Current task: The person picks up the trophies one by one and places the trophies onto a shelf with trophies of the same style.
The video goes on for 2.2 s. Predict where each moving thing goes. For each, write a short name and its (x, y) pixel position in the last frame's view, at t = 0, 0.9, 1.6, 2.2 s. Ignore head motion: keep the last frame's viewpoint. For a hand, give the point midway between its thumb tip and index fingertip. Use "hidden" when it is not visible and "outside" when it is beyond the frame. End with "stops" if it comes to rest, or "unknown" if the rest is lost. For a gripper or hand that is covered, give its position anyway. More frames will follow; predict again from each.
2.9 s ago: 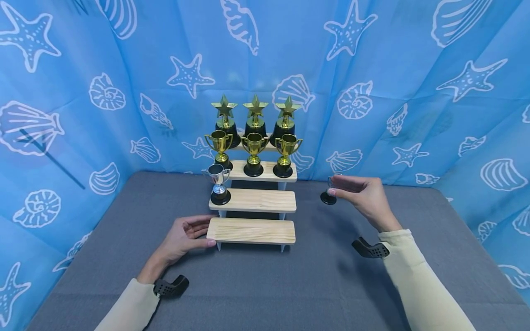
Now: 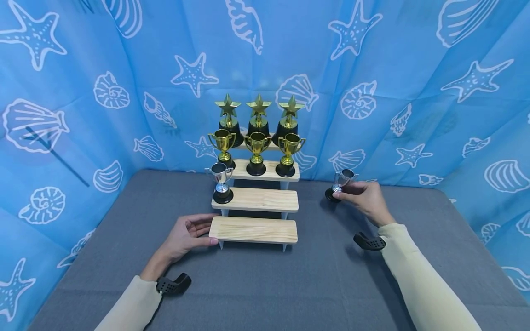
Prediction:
small silver cup trophy: (339, 186) (304, 185) (263, 186) hidden
right hand: (341, 190) (305, 193) (264, 193) unknown

